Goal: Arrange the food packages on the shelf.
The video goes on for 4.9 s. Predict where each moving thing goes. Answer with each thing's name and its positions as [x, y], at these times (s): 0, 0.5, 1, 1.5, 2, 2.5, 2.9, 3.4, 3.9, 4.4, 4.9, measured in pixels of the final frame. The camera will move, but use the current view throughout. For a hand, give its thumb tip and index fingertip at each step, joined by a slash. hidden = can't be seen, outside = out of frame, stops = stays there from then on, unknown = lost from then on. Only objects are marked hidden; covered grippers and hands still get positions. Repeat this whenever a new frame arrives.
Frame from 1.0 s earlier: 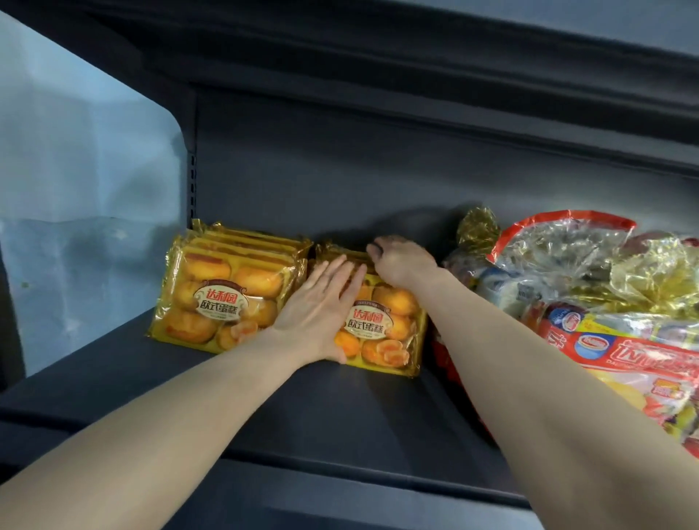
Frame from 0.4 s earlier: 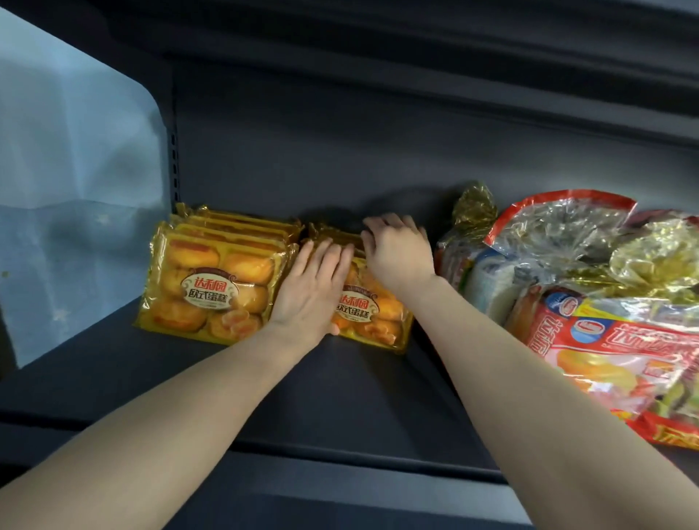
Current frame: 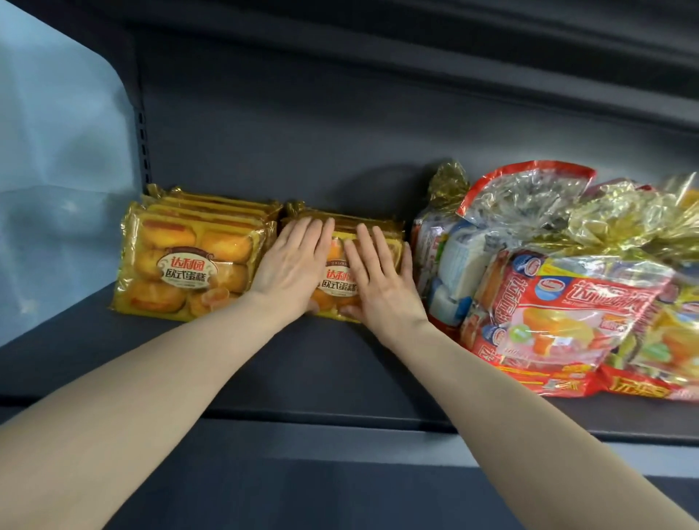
stack of yellow cake packages: [193, 260] [193, 260] [194, 266] [208, 260] [207, 259] [220, 267] [230, 270] [225, 266] [227, 256] [216, 254] [211, 255]
left hand: [317, 308]/[324, 217] [307, 302]/[331, 233] [226, 315]/[234, 231] [170, 310]/[180, 211] [192, 301]/[182, 197] [193, 180]/[182, 192] [186, 177]/[163, 177] [189, 188]/[157, 158] [207, 300]/[208, 214] [238, 305]/[255, 218] [249, 302]/[266, 226]
right hand: [342, 305]/[353, 239] [351, 306]/[360, 239] [323, 301]/[306, 245] [220, 300]/[191, 226] [183, 262]/[209, 204] [211, 197]/[244, 213] [206, 203]/[239, 215] [184, 284]/[202, 206] [240, 296]/[227, 223] [336, 319]/[325, 244] [330, 301]/[317, 240]

